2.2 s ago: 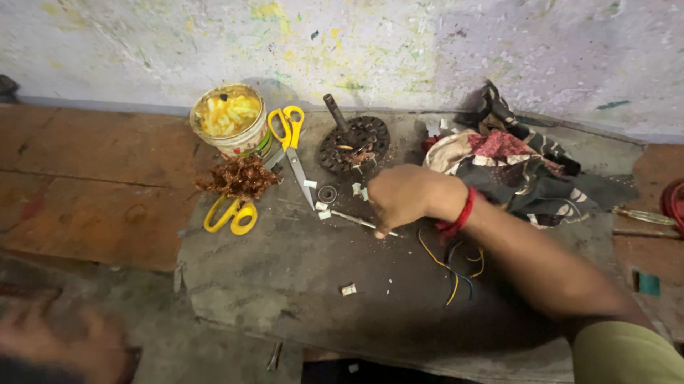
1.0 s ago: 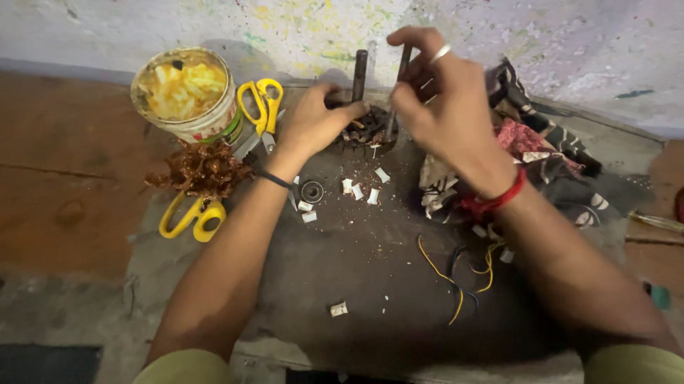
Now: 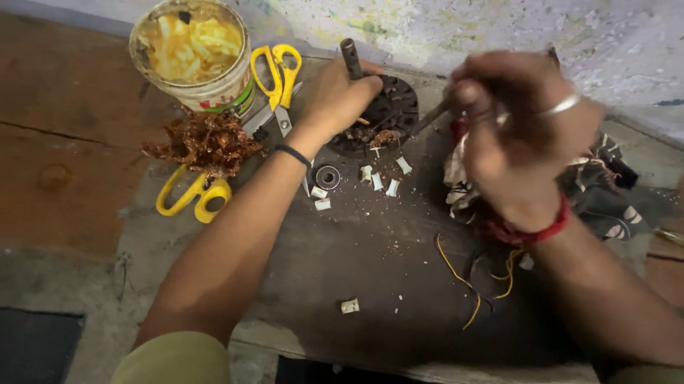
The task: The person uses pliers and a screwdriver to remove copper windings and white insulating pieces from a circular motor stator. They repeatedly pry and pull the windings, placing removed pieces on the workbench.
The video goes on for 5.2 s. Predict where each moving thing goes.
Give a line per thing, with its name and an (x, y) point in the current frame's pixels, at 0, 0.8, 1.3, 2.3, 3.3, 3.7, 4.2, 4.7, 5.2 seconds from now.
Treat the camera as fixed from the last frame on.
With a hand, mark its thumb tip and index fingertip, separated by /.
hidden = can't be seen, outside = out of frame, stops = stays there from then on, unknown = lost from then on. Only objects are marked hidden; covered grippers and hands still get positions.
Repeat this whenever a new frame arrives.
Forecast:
thin metal screwdriver rod: (432, 115) (436, 115) (434, 117) (432, 117) (432, 119) (441, 120) (430, 120) (422, 126) (420, 124)
right hand: (451, 77)/(460, 63) (429, 99)/(465, 71) (434, 106)/(457, 81) (429, 107)/(455, 85) (429, 115)/(450, 94) (431, 125)/(425, 100) (422, 111)/(440, 86) (425, 115)/(433, 99) (426, 118)/(443, 92)

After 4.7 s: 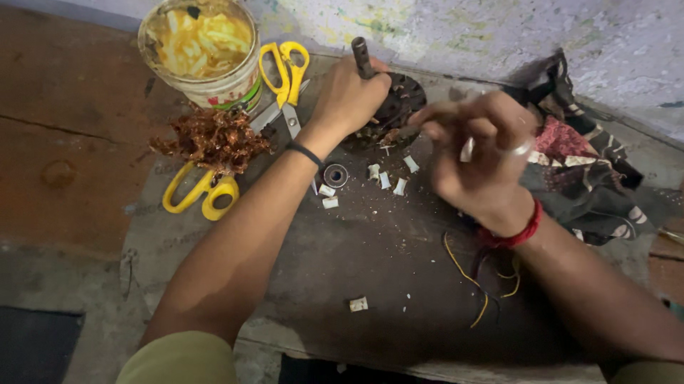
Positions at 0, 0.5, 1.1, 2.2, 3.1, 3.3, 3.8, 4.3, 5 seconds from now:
dark round motor stator with shaft: (383, 109) (384, 109) (386, 111) (368, 83) (366, 97) (368, 103) (366, 103) (365, 103) (355, 96)
thin metal screwdriver rod: (430, 125) (427, 123) hidden (540, 102) (416, 223) stops
red-handled pliers: hidden hidden hidden (476, 129) (476, 129) (476, 129) (480, 139) (530, 125) (517, 144)
black, red and cream patterned cloth: (564, 162) (564, 162) (564, 162) (564, 162) (534, 174) (548, 170) (572, 151) stops
left hand: (383, 77)/(385, 71) (382, 79)/(383, 74) (383, 77)/(382, 70) (347, 50)/(381, 45) (353, 57)/(359, 48) (362, 61)/(365, 67) (381, 74)/(369, 64) (369, 67)/(364, 65) (365, 53)/(346, 64)
right hand: (432, 115)/(442, 99) (433, 118)/(453, 92) (428, 116)/(451, 95) (540, 71)/(569, 19) (460, 165)/(460, 145) (486, 173)/(502, 172) (452, 169)/(500, 158) (515, 147)/(480, 114) (515, 138)/(481, 128)

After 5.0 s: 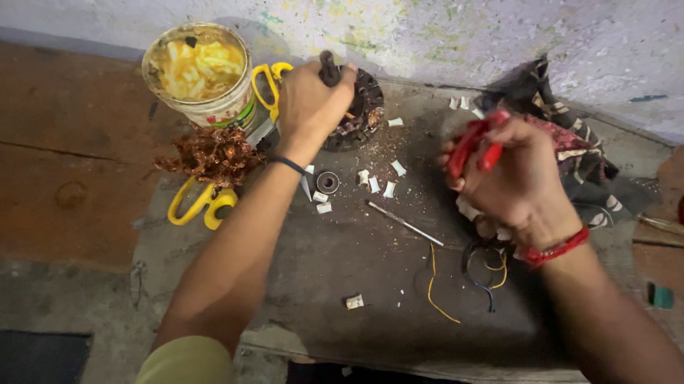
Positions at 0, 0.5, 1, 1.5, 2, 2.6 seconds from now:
dark round motor stator with shaft: (345, 108) (358, 115) (366, 114) stops
red-handled pliers: (478, 141) (442, 148) (430, 159) (424, 165) (411, 151) (422, 162)
black, red and cream patterned cloth: (547, 149) (547, 149) (547, 149) (547, 149) (547, 149) (530, 159)
left hand: (352, 68)/(335, 79) (368, 79)/(336, 82) (374, 85)/(338, 76) (378, 86)/(338, 74) (382, 85)/(340, 72) (376, 82)/(346, 78)
right hand: (495, 139)/(464, 131) (473, 194)/(446, 124) (471, 192)/(431, 127) (470, 191)/(424, 128) (469, 186)/(420, 122) (465, 179)/(440, 176)

